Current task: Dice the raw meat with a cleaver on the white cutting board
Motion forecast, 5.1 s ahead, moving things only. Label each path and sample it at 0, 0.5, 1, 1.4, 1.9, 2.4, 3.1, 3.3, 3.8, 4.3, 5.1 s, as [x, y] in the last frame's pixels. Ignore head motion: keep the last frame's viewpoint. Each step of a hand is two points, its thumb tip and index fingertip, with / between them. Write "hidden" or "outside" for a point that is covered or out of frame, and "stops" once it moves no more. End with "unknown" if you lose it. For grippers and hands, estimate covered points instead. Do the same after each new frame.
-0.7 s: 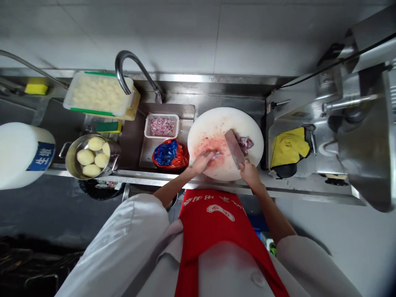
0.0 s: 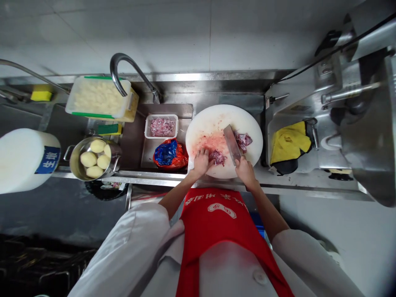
steel cleaver: [232, 144] [213, 150] [219, 145] [215, 150] [210, 153] [204, 154] [252, 153] [251, 153] [231, 156] [221, 148] [217, 143]
small chunk of raw meat: [215, 157] [209, 163] [209, 162] [207, 162] [203, 165] [205, 167] [214, 159] [211, 158] [210, 158] [210, 154] [211, 148]
left hand: [213, 159]/[210, 154] [206, 166]/[207, 165] [201, 167]/[201, 167] [200, 166]/[200, 168] [198, 165]/[198, 167] [208, 174]/[210, 172] [228, 162]/[224, 159] [217, 163]/[218, 160] [209, 160]/[209, 160] unknown
right hand: [237, 161]/[238, 161] [222, 168]/[223, 168] [227, 164]/[229, 164] [223, 168]/[224, 166] [220, 168]/[221, 166] [213, 170]/[214, 169] [257, 171]/[256, 170] [257, 172]/[256, 172] [244, 171]/[244, 171] [234, 160]/[235, 157] [230, 160]/[231, 160]

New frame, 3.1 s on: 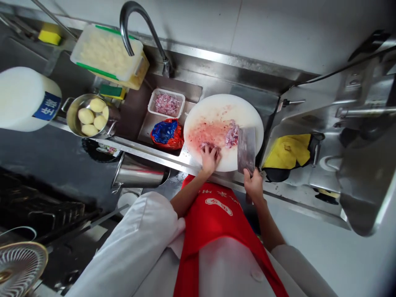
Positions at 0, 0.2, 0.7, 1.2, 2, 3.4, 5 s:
steel cleaver: [246, 150] [245, 150] [225, 149] [217, 139] [215, 132] [214, 109] [267, 150]
small chunk of raw meat: [207, 148] [205, 146] [203, 145] [205, 141] [207, 136] [204, 136] [209, 137]
left hand: [220, 154]/[217, 150] [209, 152]/[211, 149] [202, 147]/[202, 147] unknown
right hand: [246, 169]/[246, 168] [246, 170]/[245, 170] [233, 166]/[234, 166] [227, 153]/[229, 151] [222, 152]/[224, 152] [216, 140]/[220, 140] [263, 172]/[264, 171]

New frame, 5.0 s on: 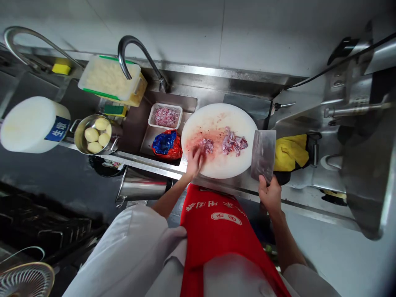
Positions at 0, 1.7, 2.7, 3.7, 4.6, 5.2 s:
steel cleaver: [263, 155] [246, 171] [217, 147] [207, 167] [199, 142] [201, 155]
thin strip of raw meat: hidden [217, 143] [194, 147] [184, 152] [191, 152] [188, 151]
left hand: [208, 156]/[204, 147] [211, 149]/[216, 148] [188, 154]/[184, 154] [180, 157]/[178, 158] [191, 155]/[191, 154] [188, 154]/[190, 155]
right hand: [261, 177]/[262, 177] [239, 188]/[238, 191] [224, 164]/[226, 164] [215, 177]/[216, 180] [205, 157]/[208, 157] [206, 169]/[208, 168]

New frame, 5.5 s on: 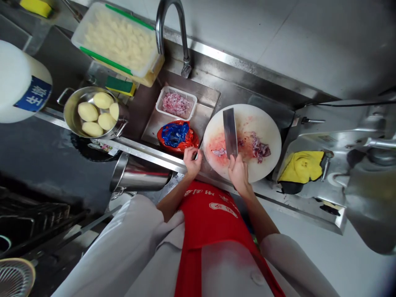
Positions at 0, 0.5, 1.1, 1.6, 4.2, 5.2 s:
steel cleaver: [230, 134] [222, 137] [219, 141] [239, 172] [237, 162] [254, 161]
left hand: [199, 151]/[199, 152] [218, 158]/[220, 158] [216, 161]/[217, 160] [217, 150]/[218, 150] unknown
right hand: [232, 157]/[232, 159] [228, 156]/[229, 157] [228, 159]/[230, 158] [248, 191]/[248, 192] [234, 178]/[237, 182] [255, 178]/[254, 179]

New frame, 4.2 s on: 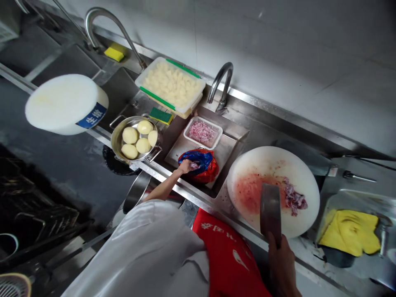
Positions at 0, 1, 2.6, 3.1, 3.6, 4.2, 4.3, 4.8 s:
steel cleaver: [270, 213] [289, 213] [286, 183] [283, 177] [288, 179] [277, 190] [288, 194] [286, 180]
long piece of raw meat: hidden [255, 185] [253, 192] [259, 195] [247, 193] [259, 174] [260, 185] [241, 192]
right hand: [269, 234]/[270, 238] [291, 236]/[288, 235] [286, 203]/[286, 202] [282, 200]/[285, 198] [284, 199]/[286, 197] [279, 210]/[278, 206] [286, 215]/[286, 211] [287, 206]/[285, 204]

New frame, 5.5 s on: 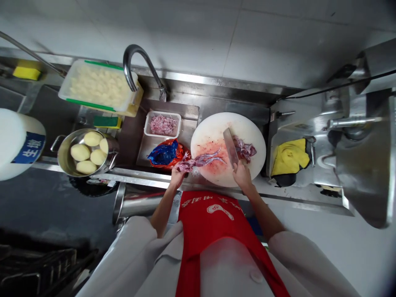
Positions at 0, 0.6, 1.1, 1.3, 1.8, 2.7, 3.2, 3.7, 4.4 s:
steel cleaver: [231, 148] [216, 143] [222, 146] [213, 146] [209, 144] [205, 157] [245, 162] [241, 166] [240, 170]
long piece of raw meat: [197, 162] [195, 161] [195, 162] [195, 162] [192, 161] [181, 157] [216, 132] stops
left hand: [190, 168]/[187, 162] [189, 168]/[186, 163] [191, 169]/[187, 163] [191, 169]/[187, 163] [190, 169]/[187, 163] [184, 158]/[179, 154] [214, 144]/[210, 136] [215, 162]/[214, 162] [210, 161]/[210, 160]
right hand: [235, 165]/[236, 165] [220, 161]/[221, 160] [226, 166]/[227, 166] [217, 165]/[218, 164] [214, 164]/[216, 162] [209, 173]/[211, 173] [241, 180]/[242, 180] [240, 184]/[241, 186] [243, 189]/[243, 189]

